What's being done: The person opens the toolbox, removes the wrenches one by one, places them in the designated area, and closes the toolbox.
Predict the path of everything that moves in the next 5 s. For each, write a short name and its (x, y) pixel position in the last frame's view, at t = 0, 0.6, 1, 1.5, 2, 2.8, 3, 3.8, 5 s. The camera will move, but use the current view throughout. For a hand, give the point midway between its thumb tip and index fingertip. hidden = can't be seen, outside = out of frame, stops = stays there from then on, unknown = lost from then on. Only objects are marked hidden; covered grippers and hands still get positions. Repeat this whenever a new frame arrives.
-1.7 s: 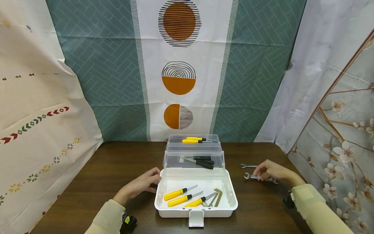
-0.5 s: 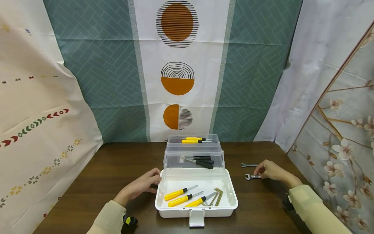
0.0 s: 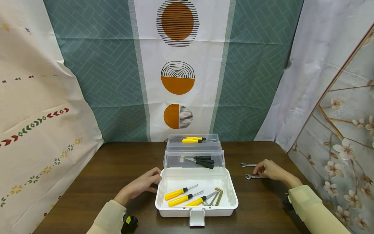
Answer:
left hand: (160, 179) (160, 179) (160, 179) (160, 179) (160, 178) (156, 167) (157, 164) (163, 153) (165, 154)
right hand: (257, 176) (242, 166) (234, 159) (226, 156) (223, 152) (222, 151) (221, 151) (220, 149) (219, 153)

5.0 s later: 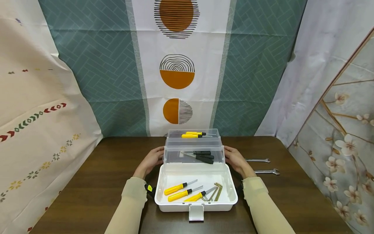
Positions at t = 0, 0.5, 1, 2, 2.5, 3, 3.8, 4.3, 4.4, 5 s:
left hand: (164, 150) (165, 146) (163, 141) (160, 138) (158, 137) (157, 136) (162, 128) (174, 132) (174, 133) (173, 138)
right hand: (219, 148) (220, 145) (222, 140) (225, 137) (227, 133) (228, 132) (228, 137) (230, 140) (230, 141) (223, 138)

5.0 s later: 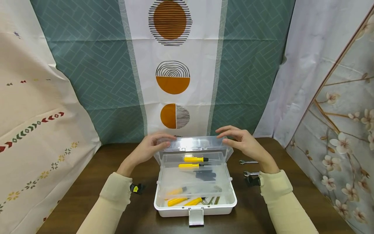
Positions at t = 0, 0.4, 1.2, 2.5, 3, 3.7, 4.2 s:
white toolbox with clear lid: (195, 177) (195, 178) (194, 181) (195, 184) stops
left hand: (171, 143) (170, 146) (170, 154) (170, 171) (175, 176) (177, 180) (177, 185)
right hand: (220, 141) (212, 145) (214, 154) (216, 170) (216, 176) (215, 180) (214, 184)

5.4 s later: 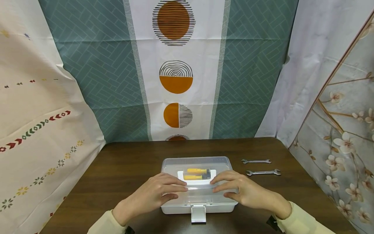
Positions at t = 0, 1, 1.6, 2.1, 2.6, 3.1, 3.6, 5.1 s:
right hand: (217, 195) (216, 193) (215, 193) (214, 193) (210, 196) (203, 205) (198, 214) (193, 225)

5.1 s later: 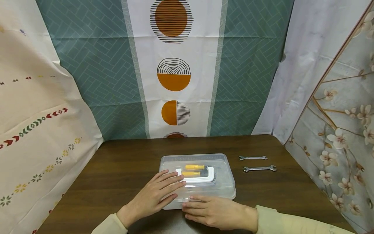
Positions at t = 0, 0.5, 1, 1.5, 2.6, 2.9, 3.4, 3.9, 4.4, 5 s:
right hand: (191, 219) (191, 220) (188, 225) (190, 211) (193, 208) (193, 207) (194, 206) (192, 208) (191, 211) (190, 211)

